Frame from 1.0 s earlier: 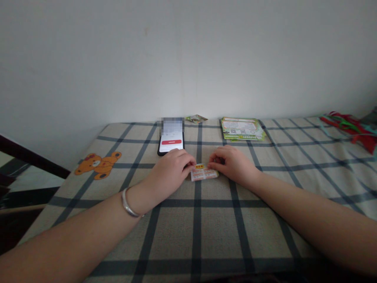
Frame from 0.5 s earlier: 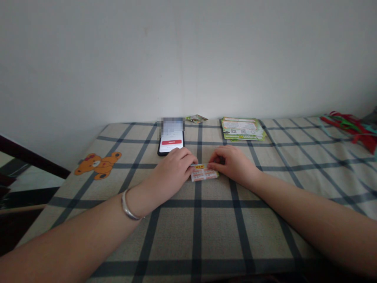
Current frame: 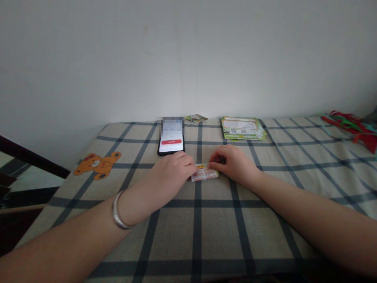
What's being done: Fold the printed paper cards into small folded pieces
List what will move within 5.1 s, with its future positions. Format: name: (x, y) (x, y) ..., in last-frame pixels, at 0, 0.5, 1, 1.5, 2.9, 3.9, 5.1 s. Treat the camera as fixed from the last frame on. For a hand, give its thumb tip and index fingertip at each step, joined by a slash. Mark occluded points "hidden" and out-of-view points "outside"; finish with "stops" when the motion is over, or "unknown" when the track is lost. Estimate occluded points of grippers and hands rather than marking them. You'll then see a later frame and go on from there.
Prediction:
left hand: (192, 171)/(195, 172) (188, 173)/(192, 175) (182, 184)/(200, 181) (181, 189)/(202, 181) (183, 186)/(189, 188) (184, 184)/(193, 185) (185, 184)/(194, 187)
right hand: (210, 164)/(213, 164) (207, 183)/(200, 180) (208, 182)/(202, 180) (208, 183)/(204, 182) (206, 188)/(198, 183) (219, 180)/(221, 183) (217, 184)/(205, 183)

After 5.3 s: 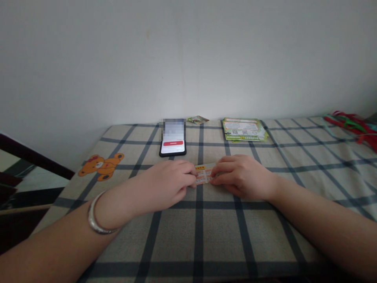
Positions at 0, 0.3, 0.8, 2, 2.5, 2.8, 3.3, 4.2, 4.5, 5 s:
small folded printed paper card: (203, 174) (205, 174) (204, 173) (206, 178) (208, 164) (208, 166) (207, 169) stops
left hand: (186, 185)/(193, 191) (185, 185)/(191, 190) (197, 180)/(199, 170) (195, 177)/(198, 173) (199, 177)/(203, 180) (201, 183)/(206, 179) (201, 184)/(205, 175) (197, 169)/(197, 171) (197, 168)/(197, 165) (195, 167)/(197, 163)
right hand: (218, 186)/(211, 187) (227, 180)/(220, 188) (217, 177)/(209, 165) (216, 171)/(216, 170) (219, 165)/(220, 167) (219, 166)/(219, 168) (218, 170)/(218, 170) (218, 173)/(222, 174) (217, 176)/(212, 174) (215, 176)/(212, 176)

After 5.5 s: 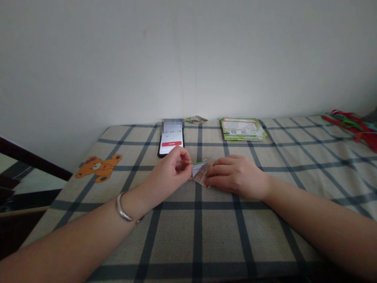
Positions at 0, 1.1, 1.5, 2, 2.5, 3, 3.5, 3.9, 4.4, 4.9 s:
left hand: (192, 167)/(189, 163) (199, 178)/(201, 178) (200, 182)/(205, 181) (199, 182)/(204, 185) (198, 183)/(205, 182) (199, 184)/(202, 181) (200, 185)/(207, 180) stops
right hand: (213, 185)/(206, 184) (220, 181)/(211, 185) (220, 178)/(213, 181) (214, 171)/(213, 172) (211, 170)/(210, 171) (212, 170)/(209, 168) (212, 169)/(211, 170) stops

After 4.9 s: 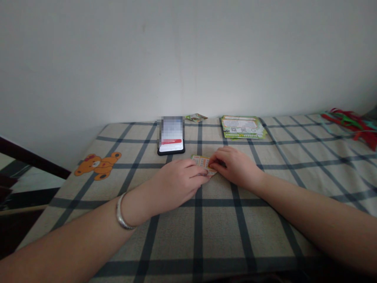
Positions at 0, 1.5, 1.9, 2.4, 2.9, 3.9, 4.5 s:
right hand: (212, 164)/(212, 166) (216, 179)/(213, 180) (216, 181)/(211, 180) (220, 175)/(216, 177) (226, 169)/(222, 172) (237, 164)/(229, 171) (236, 164)/(232, 169)

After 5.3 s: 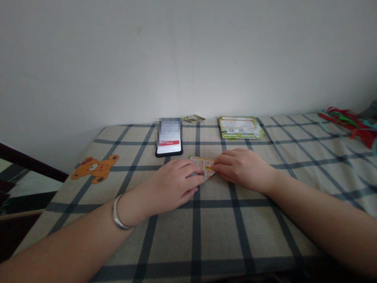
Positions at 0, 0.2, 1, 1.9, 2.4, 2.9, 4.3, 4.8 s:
left hand: (196, 187)/(204, 182) (197, 186)/(203, 181) (197, 180)/(196, 179) (198, 178)/(197, 178) (190, 171)/(195, 172) (191, 171)/(194, 171) (191, 171)/(203, 171) (196, 183)/(208, 180)
right hand: (219, 172)/(217, 171) (218, 170)/(218, 170) (210, 180)/(209, 179) (208, 180)/(209, 178) (213, 168)/(209, 169) (214, 167)/(214, 166) (214, 160)/(214, 155) (216, 162)/(214, 158)

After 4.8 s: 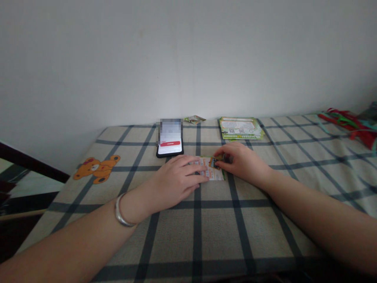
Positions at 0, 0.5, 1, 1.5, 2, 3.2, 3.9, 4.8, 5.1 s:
left hand: (198, 183)/(210, 180) (197, 184)/(209, 176) (197, 185)/(209, 176) (199, 185)/(209, 180) (199, 192)/(209, 180) stops
right hand: (217, 163)/(215, 158) (224, 179)/(217, 167) (227, 180)/(218, 172) (223, 174)/(220, 174) (221, 176)/(220, 177) (211, 167)/(216, 168) (213, 166)/(217, 163) (218, 169)/(213, 169) (219, 169)/(213, 169)

